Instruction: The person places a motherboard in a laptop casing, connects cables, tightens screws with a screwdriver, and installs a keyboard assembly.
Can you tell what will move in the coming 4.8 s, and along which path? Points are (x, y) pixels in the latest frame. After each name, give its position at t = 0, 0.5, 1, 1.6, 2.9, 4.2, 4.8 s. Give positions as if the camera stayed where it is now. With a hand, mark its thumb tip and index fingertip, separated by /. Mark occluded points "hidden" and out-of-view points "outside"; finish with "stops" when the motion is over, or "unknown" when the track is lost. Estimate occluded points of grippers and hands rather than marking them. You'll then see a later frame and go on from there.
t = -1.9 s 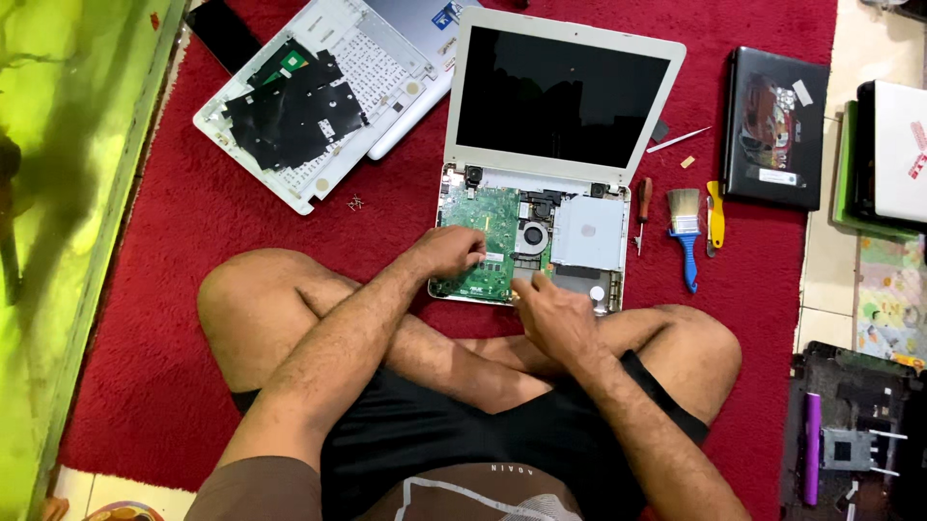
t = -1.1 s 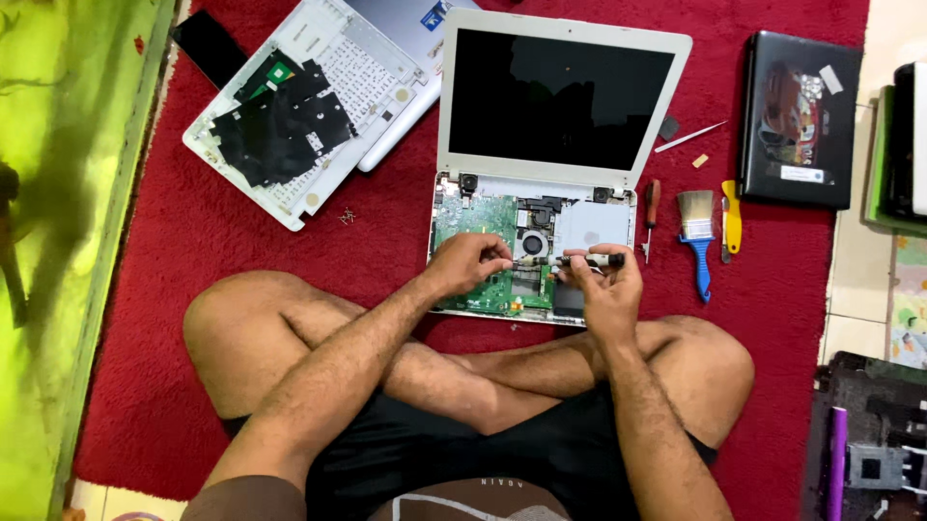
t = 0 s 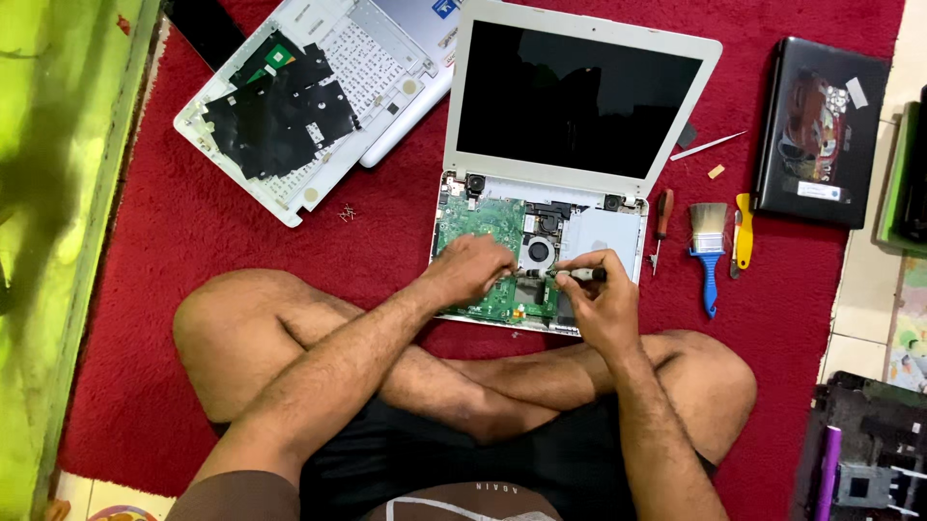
black and silver screwdriver: (577, 274) (590, 238) (586, 236) (585, 236) (566, 221) hidden hidden
black insulating sheet: (282, 116) (282, 116) (282, 116) (282, 116) (282, 116) (271, 102) (263, 98)
left hand: (508, 277)/(508, 277) (493, 263)/(507, 225) (492, 258)/(506, 227) (492, 256)/(505, 229) (494, 249)/(503, 226) (256, 143)/(190, 131) (225, 114)/(224, 116)
right hand: (558, 276)/(574, 264) (581, 240)/(592, 231) (576, 239)/(586, 229) (577, 239)/(585, 230) (561, 228)/(567, 218) (563, 221)/(557, 190) (559, 233)/(555, 196)

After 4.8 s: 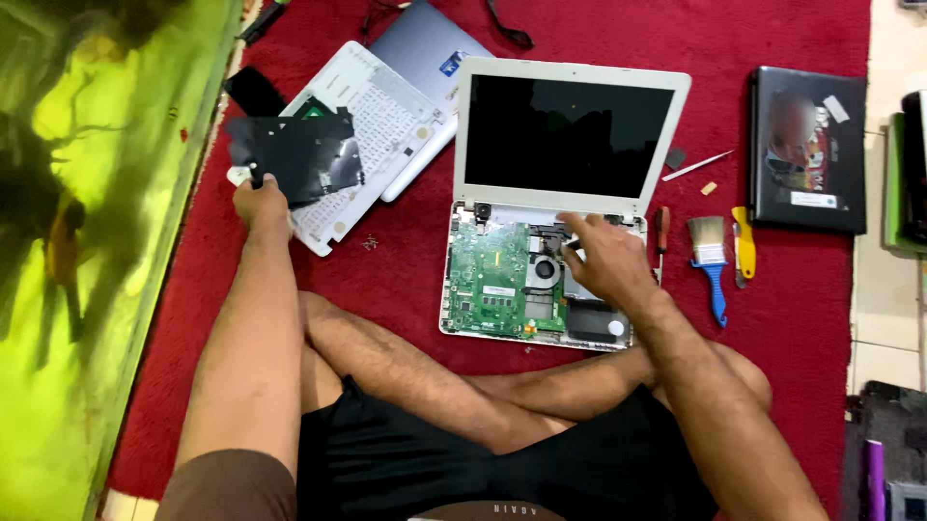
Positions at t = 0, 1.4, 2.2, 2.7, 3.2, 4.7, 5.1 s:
black insulating sheet: (297, 155) (436, 215) (505, 262) (539, 285) (530, 272) (498, 270) (504, 283)
left hand: (265, 170)/(264, 173) (409, 202)/(404, 205) (506, 293)/(511, 276) (298, 165)/(312, 128) (321, 142)/(323, 136) (477, 255)/(468, 233) (474, 265)/(469, 240)
right hand: (565, 253)/(558, 220) (568, 253)/(562, 233) (585, 251)/(547, 259) (569, 279)/(569, 253) (559, 268)/(559, 245) (532, 301)/(513, 284) (528, 315)/(528, 290)

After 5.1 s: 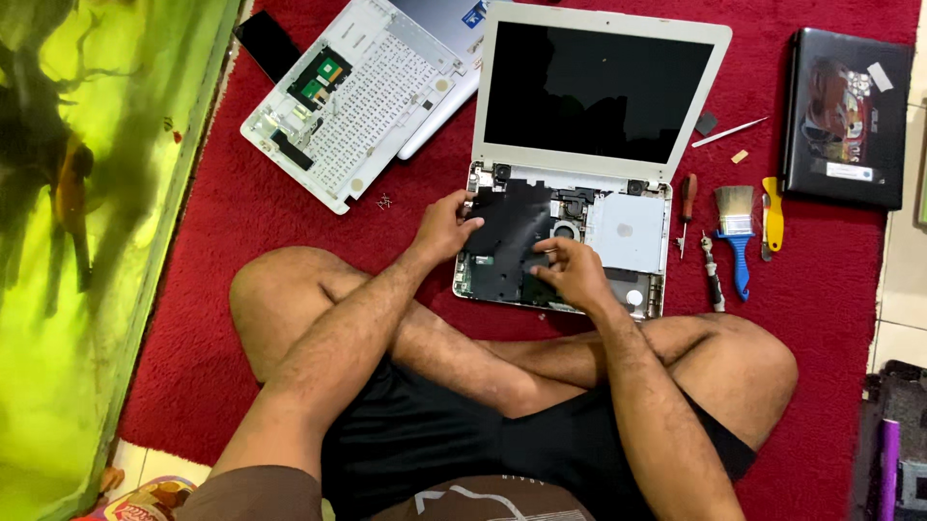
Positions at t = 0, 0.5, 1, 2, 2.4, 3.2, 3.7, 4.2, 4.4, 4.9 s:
white keyboard assembly: (352, 101) (352, 101) (352, 101) (352, 101) (352, 101) (353, 103) (340, 17) (654, 182) (591, 225) (566, 223)
left hand: (481, 224)/(477, 198) (475, 221)/(476, 198) (475, 221)/(477, 193) (513, 274)/(520, 221) (513, 273)/(523, 219) (295, 157)/(315, 156) (257, 139)/(263, 130) (463, 165)/(467, 156) (460, 193)/(466, 169) (466, 205)/(463, 175)
right hand: (533, 275)/(534, 249) (527, 278)/(534, 255) (526, 279)/(536, 250) (521, 278)/(536, 230) (518, 279)/(535, 226) (543, 247)/(578, 205) (610, 200)/(608, 185) (792, 183)/(741, 203) (701, 230)/(708, 174) (665, 216)/(673, 200)

